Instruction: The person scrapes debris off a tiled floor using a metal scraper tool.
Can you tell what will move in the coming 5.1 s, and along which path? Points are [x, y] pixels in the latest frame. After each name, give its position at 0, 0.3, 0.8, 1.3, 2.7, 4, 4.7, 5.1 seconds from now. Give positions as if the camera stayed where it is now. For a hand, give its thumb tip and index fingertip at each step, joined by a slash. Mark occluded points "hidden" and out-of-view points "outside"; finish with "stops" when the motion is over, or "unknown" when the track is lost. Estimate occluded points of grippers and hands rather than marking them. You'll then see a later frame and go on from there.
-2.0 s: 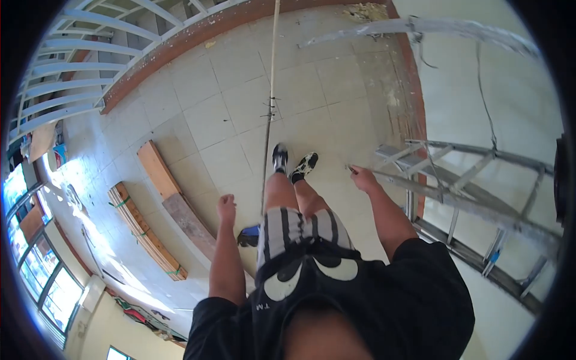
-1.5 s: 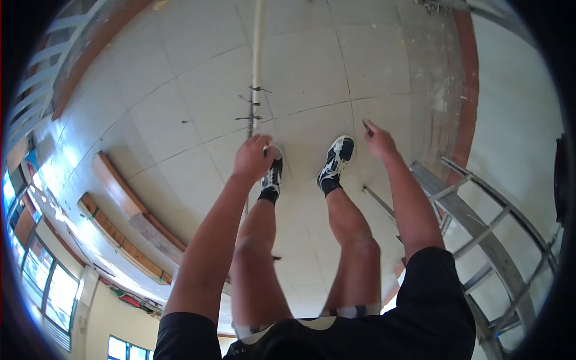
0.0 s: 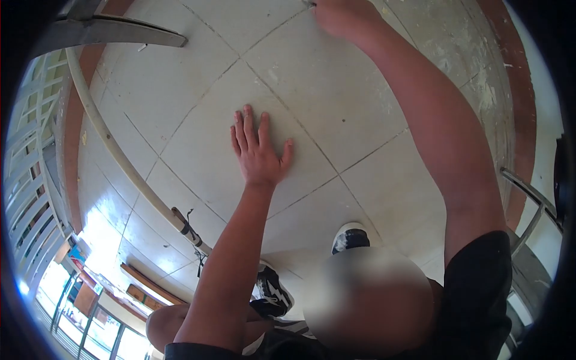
small metal scraper: [311, 4] [322, 11] [323, 17] [389, 33] [359, 18] [399, 82] [422, 67] [411, 21]
right hand: [328, 18]/[333, 18] [342, 20]/[342, 23] [337, 18]/[345, 21] [393, 38]/[388, 33] [375, 18]/[377, 21] [402, 107]/[397, 93] [417, 81]/[413, 71] [415, 27]/[411, 19]

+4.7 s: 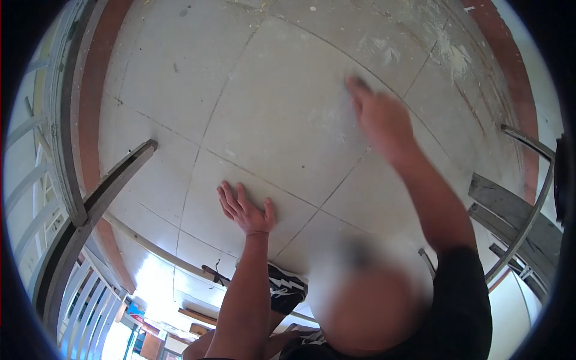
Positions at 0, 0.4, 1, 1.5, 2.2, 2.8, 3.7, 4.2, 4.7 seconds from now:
small metal scraper: [357, 82] [330, 30] [329, 21] outside outside [367, 16] [399, 86] [456, 93] [461, 85]
right hand: [355, 103]/[350, 90] [337, 37]/[332, 26] [346, 25]/[352, 25] outside outside unknown

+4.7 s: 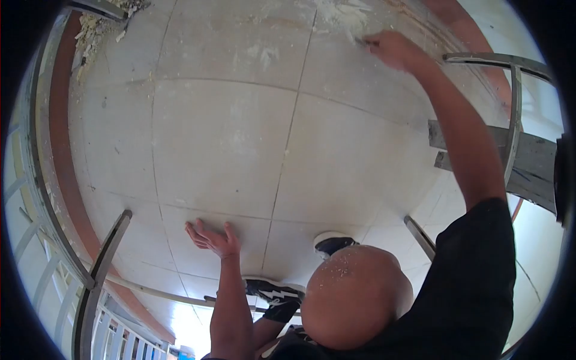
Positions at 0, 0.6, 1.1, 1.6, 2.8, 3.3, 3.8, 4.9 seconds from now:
small metal scraper: [362, 40] [368, 41] [375, 44] [379, 80] [398, 39] [401, 75] [418, 45] [388, 2]
right hand: [368, 45]/[364, 40] [373, 43]/[365, 32] [384, 56]/[380, 46] [381, 78]/[379, 67] [402, 50]/[401, 45] [403, 68]/[402, 66] [419, 53]/[418, 49] [389, 9]/[386, 4]

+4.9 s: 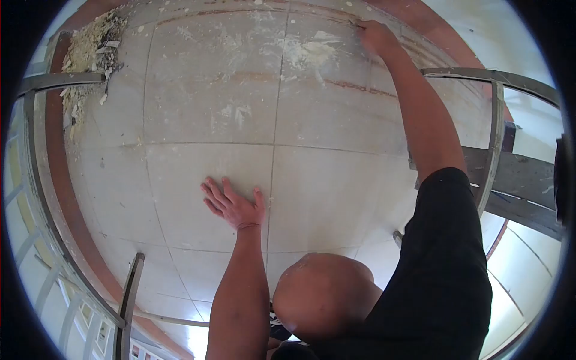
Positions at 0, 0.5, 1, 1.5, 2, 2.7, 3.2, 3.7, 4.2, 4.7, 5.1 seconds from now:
small metal scraper: [357, 25] [341, 69] [332, 52] [330, 48] [344, 62] [330, 38] [335, 58] [332, 71] [327, 54] [324, 53] [329, 60]
right hand: [358, 35]/[355, 27] [346, 69]/[338, 59] [337, 59]/[330, 51] [339, 55]/[333, 50] [343, 60]/[338, 52] [340, 46]/[332, 39] [341, 58]/[332, 50] [335, 72]/[328, 67] [337, 64]/[327, 55] [331, 64]/[325, 57] [331, 61]/[324, 53]

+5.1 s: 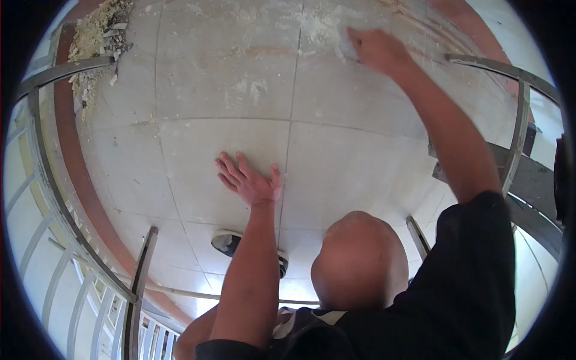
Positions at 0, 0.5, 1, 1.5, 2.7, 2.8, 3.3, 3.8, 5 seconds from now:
small metal scraper: [350, 36] [335, 30] [344, 55] [346, 58] [324, 50] [325, 50] [334, 47] [324, 31] [304, 77]
left hand: [275, 163]/[238, 152] [273, 163]/[236, 151] [274, 163]/[237, 151] [274, 162]/[237, 149] [273, 165]/[236, 154] [275, 164]/[237, 153] [274, 164]/[237, 151] [274, 163]/[237, 152] [308, 106]/[299, 76]
right hand: [353, 37]/[345, 28] [348, 49]/[340, 40] [345, 52]/[343, 48] [347, 45]/[345, 42] [328, 52]/[323, 46] [334, 57]/[330, 51] [338, 47]/[337, 46] [330, 50]/[327, 43] [362, 95]/[378, 74]

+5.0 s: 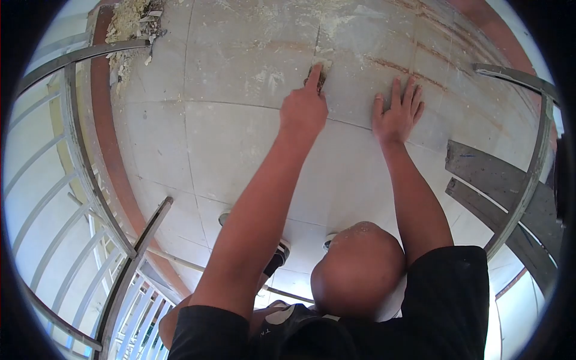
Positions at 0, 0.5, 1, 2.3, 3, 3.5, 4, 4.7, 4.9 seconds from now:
small metal scraper: [319, 73] [324, 62] [327, 49] [262, 44] [261, 34] [319, 48] [327, 39] [324, 14] [329, 49]
left hand: [320, 101]/[315, 72] [330, 80]/[320, 64] [327, 65]/[323, 56] [265, 55]/[260, 49] [268, 50]/[260, 39] [321, 64]/[314, 49] [326, 48]/[322, 49] [325, 33]/[316, 32] [330, 48]/[322, 45]

